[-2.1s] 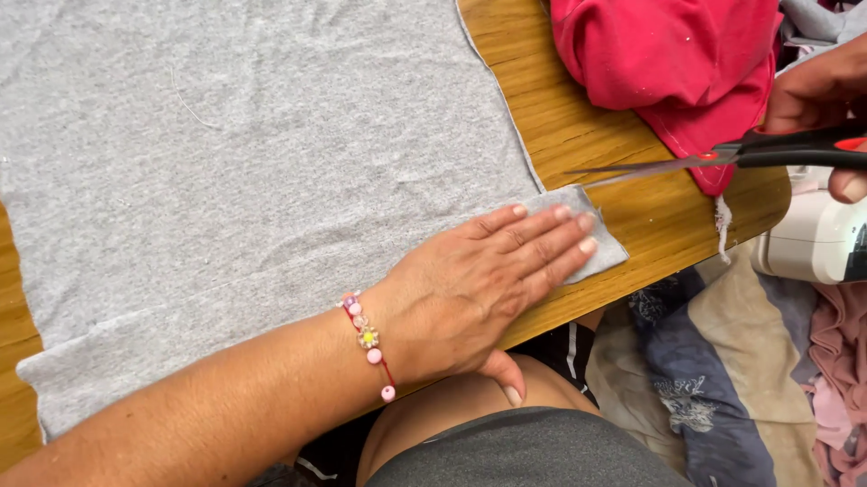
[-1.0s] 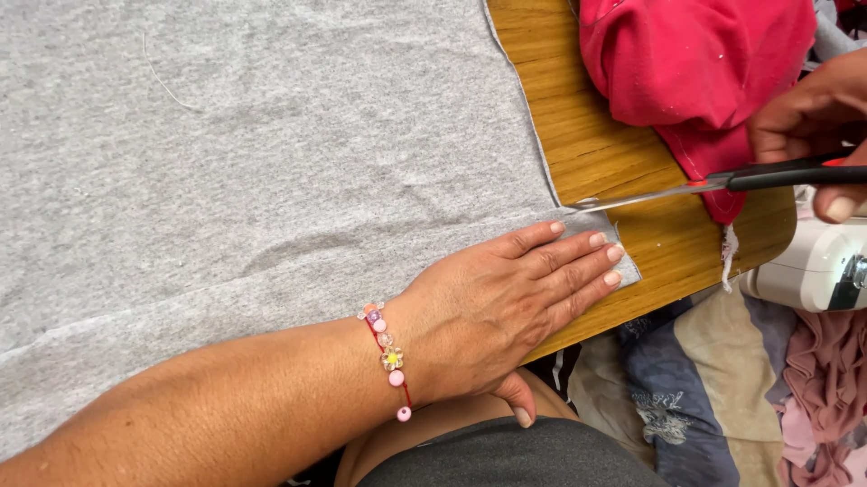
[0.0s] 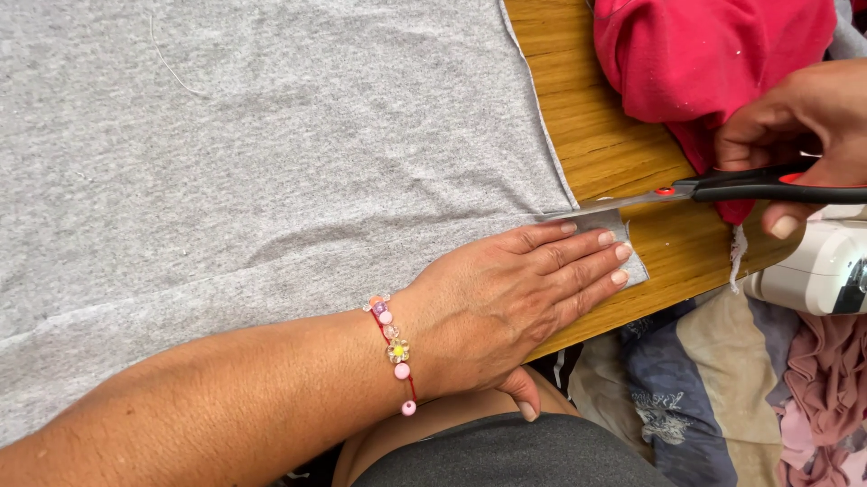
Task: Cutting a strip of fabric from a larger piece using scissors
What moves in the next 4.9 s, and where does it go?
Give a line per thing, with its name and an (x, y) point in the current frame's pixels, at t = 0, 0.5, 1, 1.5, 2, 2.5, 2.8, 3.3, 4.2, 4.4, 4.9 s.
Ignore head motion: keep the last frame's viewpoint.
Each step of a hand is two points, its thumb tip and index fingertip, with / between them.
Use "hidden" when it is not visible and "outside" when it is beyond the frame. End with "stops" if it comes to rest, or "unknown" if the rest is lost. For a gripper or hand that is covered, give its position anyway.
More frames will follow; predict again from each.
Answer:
black and red handled scissors: (672, 193) (670, 194) (667, 191) (669, 192) (665, 195) (665, 195) (660, 200) (659, 198) (643, 204) (645, 202) (636, 203)
right hand: (773, 235)/(743, 205) (759, 244)/(747, 208) (746, 237)/(756, 202) (754, 243)/(756, 200) (745, 253)/(752, 205) (739, 247)/(765, 199) (737, 257)/(752, 206) (735, 256)/(753, 203) (715, 266)/(743, 194) (718, 265)/(745, 193) (700, 266)/(736, 191)

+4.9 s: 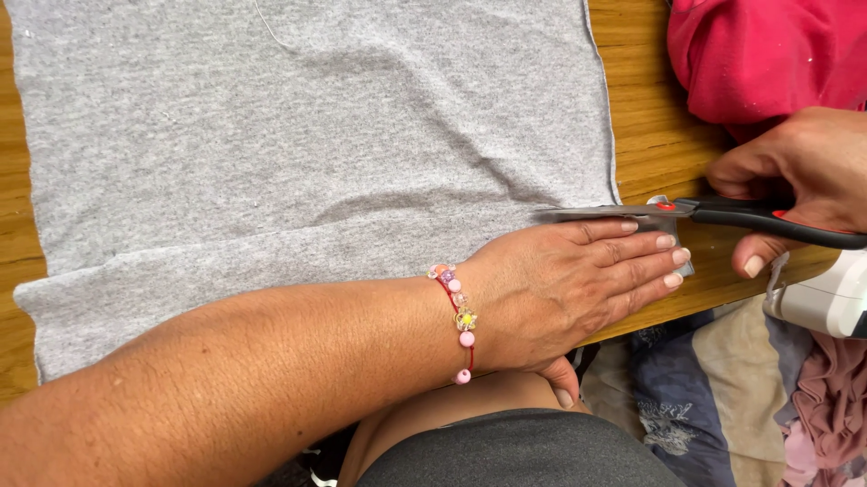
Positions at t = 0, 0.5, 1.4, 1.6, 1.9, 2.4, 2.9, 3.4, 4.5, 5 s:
black and red handled scissors: (672, 208) (673, 211) (667, 205) (663, 210) (660, 209) (649, 210) (637, 210) (628, 214) (604, 219) (595, 218)
left hand: (577, 432)/(685, 273) (519, 455)/(628, 282) (505, 452)/(604, 282) (506, 453)/(605, 282) (505, 451)/(605, 283) (506, 451)/(606, 284) (507, 453)/(608, 285) (510, 453)/(608, 284) stops
right hand: (733, 275)/(777, 204) (747, 281)/(767, 210) (731, 277)/(771, 204) (727, 286)/(757, 208) (720, 276)/(766, 199) (711, 277)/(753, 199) (697, 280)/(738, 204) (686, 287)/(725, 207) (663, 293)/(697, 211) (651, 296)/(687, 213)

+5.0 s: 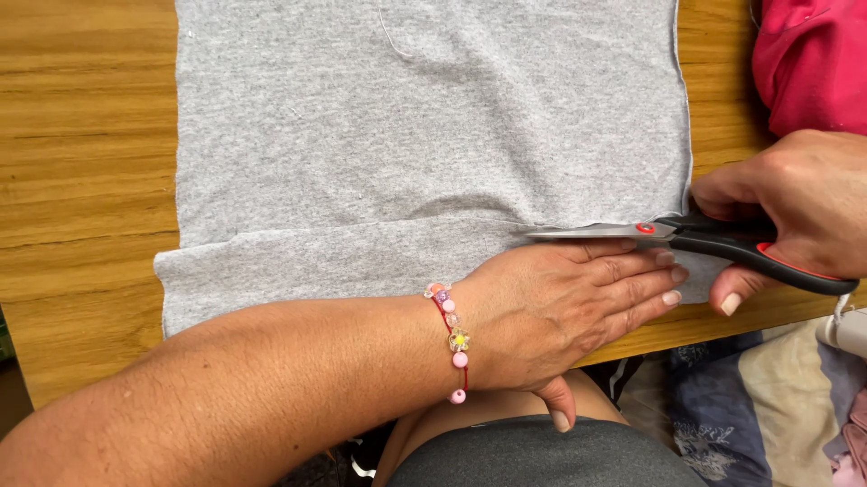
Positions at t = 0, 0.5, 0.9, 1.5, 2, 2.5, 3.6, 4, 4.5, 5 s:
black and red handled scissors: (652, 231) (642, 231) (638, 235) (623, 236) (612, 228) (604, 222) (584, 214) (576, 211) (566, 209) (557, 209)
left hand: (572, 457)/(681, 295) (575, 450)/(681, 293) (571, 448)/(682, 293) (569, 439)/(690, 288) (570, 442)/(684, 290) (571, 434)/(675, 287) (575, 426)/(677, 285) (573, 413)/(677, 291) (579, 419)/(680, 294) (581, 416)/(682, 295)
right hand: (709, 312)/(750, 231) (704, 317)/(745, 230) (698, 317)/(741, 233) (681, 324)/(724, 237) (671, 314)/(711, 233) (661, 301)/(708, 222) (640, 290)/(692, 210) (636, 288)/(682, 214) (627, 286)/(671, 206) (624, 285)/(660, 203)

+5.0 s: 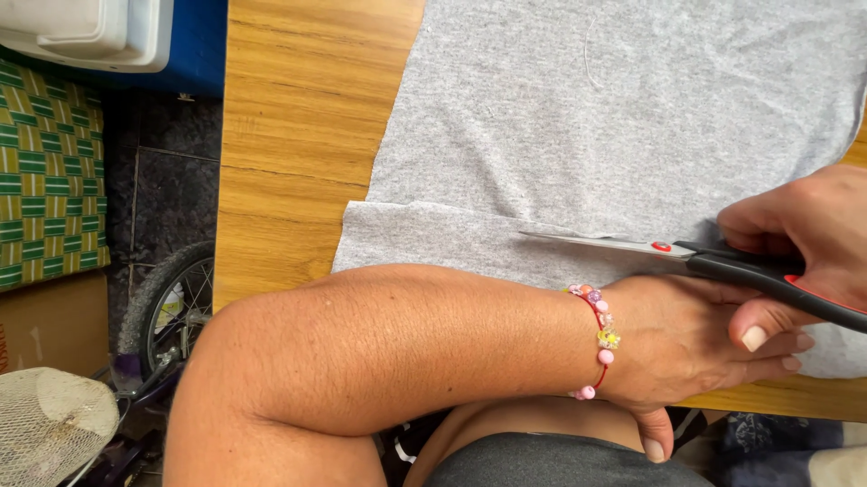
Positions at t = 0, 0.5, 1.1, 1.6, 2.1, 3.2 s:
black and red handled scissors: (667, 250) (655, 245) (641, 237) (631, 232) (616, 229) (588, 219)
left hand: (654, 456)/(798, 362) (656, 467)/(796, 363) (661, 466)/(797, 359) (670, 460)/(798, 360) (674, 470)/(799, 361) (680, 467)/(807, 358)
right hand: (726, 339)/(783, 268) (715, 336)/(771, 260) (698, 329)/(758, 248) (687, 326)/(751, 240) (675, 323)/(736, 235) (644, 317)/(709, 232)

